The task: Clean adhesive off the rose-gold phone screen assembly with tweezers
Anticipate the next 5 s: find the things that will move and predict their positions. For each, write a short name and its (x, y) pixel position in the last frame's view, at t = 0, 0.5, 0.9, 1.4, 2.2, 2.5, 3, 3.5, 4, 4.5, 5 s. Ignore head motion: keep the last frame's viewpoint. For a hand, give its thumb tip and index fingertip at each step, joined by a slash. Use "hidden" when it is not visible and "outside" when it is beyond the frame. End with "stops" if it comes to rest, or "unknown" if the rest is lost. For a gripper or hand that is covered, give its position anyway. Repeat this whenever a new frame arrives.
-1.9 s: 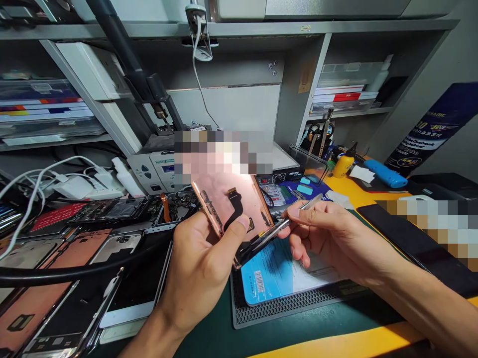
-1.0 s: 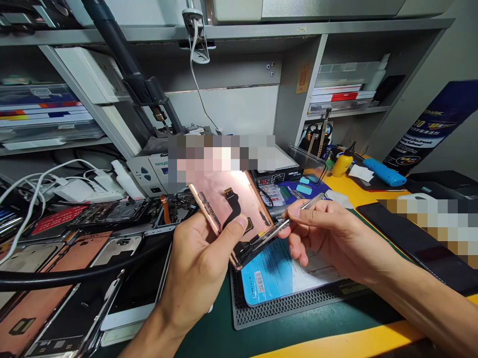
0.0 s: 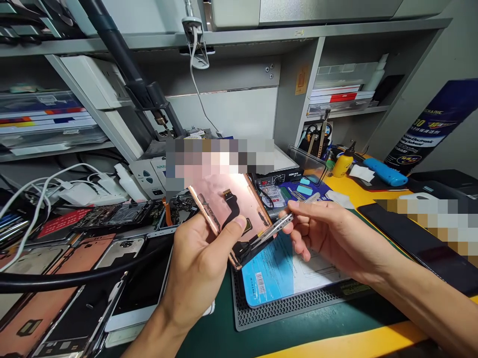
left hand: (251, 215)/(253, 211) (249, 214)/(253, 205) (250, 215)/(254, 207) (249, 215)/(252, 213) (249, 214)/(252, 212) (245, 212)/(248, 202) (247, 213)/(251, 204) (245, 213)/(253, 205) (246, 214)/(253, 211) (248, 213)/(254, 213) (247, 211)/(251, 211)

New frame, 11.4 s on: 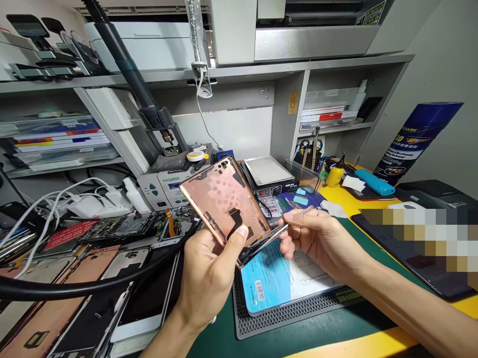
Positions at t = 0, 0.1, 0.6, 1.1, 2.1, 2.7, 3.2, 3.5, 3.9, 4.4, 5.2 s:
rose-gold phone screen assembly: (226, 208) (226, 208) (227, 208) (227, 209) (225, 207) (227, 207) (228, 207) (226, 206) (221, 203) (205, 199) (201, 200)
metal tweezers: (279, 233) (278, 233) (279, 233) (278, 234) (279, 234) (281, 231) (281, 233) (282, 233) (294, 226) (314, 202) hidden
left hand: (249, 227)/(254, 236) (249, 227)/(253, 237) (250, 229)/(255, 227) (251, 230)/(257, 228) (248, 228)/(250, 230) (248, 227)/(252, 226) (249, 227)/(254, 231) (248, 227)/(249, 227) (242, 224)/(244, 223) (225, 209)/(225, 205) (222, 207)/(218, 202)
right hand: (284, 216)/(280, 225) (284, 216)/(280, 225) (283, 218)/(281, 226) (283, 218)/(280, 226) (284, 217)/(282, 226) (285, 217)/(282, 227) (285, 217)/(283, 228) (286, 217)/(285, 227) (295, 208)/(293, 221) (301, 181)/(295, 204) (272, 207)/(273, 204)

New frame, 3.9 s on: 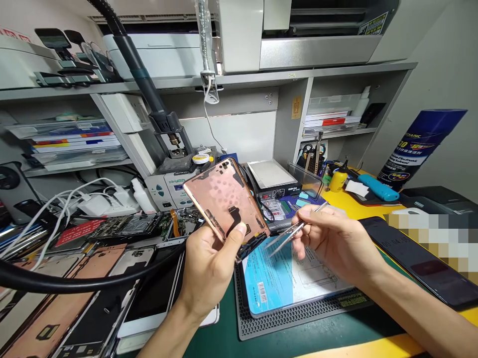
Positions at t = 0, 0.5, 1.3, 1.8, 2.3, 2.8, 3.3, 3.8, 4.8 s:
rose-gold phone screen assembly: (226, 205) (210, 201) (207, 201) (217, 198) (229, 195) (229, 198) (233, 202) (230, 200) (224, 199)
metal tweezers: (297, 229) (317, 206) hidden hidden hidden hidden hidden hidden hidden
small thin metal blade: hidden hidden (274, 203) (269, 212) hidden hidden hidden hidden (250, 244)
left hand: (246, 226)/(248, 225) (230, 211)/(229, 207) (226, 209)/(223, 204) (235, 210)/(234, 207) (247, 221)/(250, 232) (246, 223)/(250, 243) (249, 227)/(255, 245) (248, 226)/(252, 243) (244, 220)/(244, 230)
right hand: (298, 211)/(296, 224) (304, 185)/(298, 207) (275, 210)/(276, 207) (270, 212)/(268, 219) (250, 229)/(249, 249) (251, 238)/(247, 253) (254, 246)/(250, 252) (253, 245)/(247, 251) (256, 251)/(257, 258)

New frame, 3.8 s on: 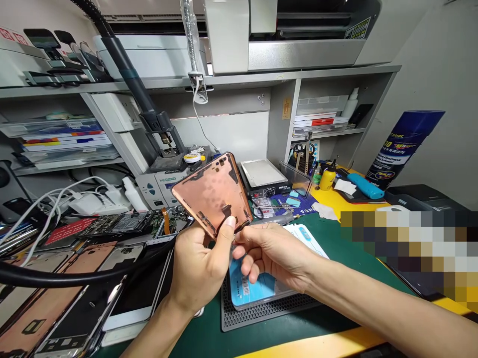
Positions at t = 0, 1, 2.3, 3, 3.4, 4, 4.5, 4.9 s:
left hand: (230, 221)/(235, 238) (227, 216)/(228, 226) (227, 215)/(229, 223) (226, 213)/(226, 222) (225, 214)/(226, 223) (225, 214)/(226, 225) (222, 215)/(224, 227) (224, 222)/(222, 249)
right hand: (238, 241)/(231, 246) (239, 246)/(240, 252) (239, 247)/(243, 254) (238, 245)/(242, 254) (238, 247)/(243, 256) (239, 248)/(244, 258) (238, 246)/(245, 256) (227, 235)/(237, 260)

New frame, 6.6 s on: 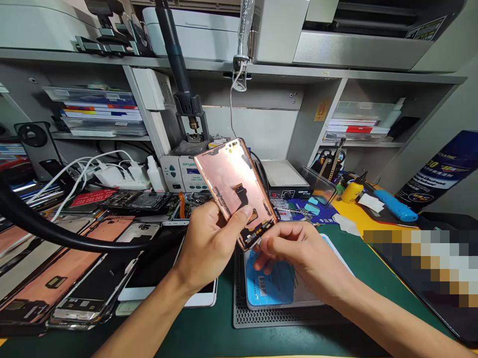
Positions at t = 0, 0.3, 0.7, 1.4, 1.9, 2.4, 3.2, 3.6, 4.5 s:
small thin metal blade: (259, 241) (259, 242) (260, 244) (261, 246) (261, 245) (255, 240) (257, 230) (260, 230) (262, 230)
left hand: (252, 208)/(249, 221) (252, 209)/(249, 221) (253, 208)/(247, 222) (251, 208)/(250, 214) (250, 209)/(249, 217) (252, 217)/(248, 239) (254, 223)/(253, 244) (250, 221)/(250, 243) (248, 213)/(246, 235)
right hand: (262, 247)/(263, 257) (261, 246)/(261, 257) (263, 247)/(264, 258) (265, 248)/(261, 258) (265, 248)/(264, 259) (255, 238)/(257, 252) (256, 228)/(260, 247) (261, 228)/(262, 241) (268, 228)/(264, 238)

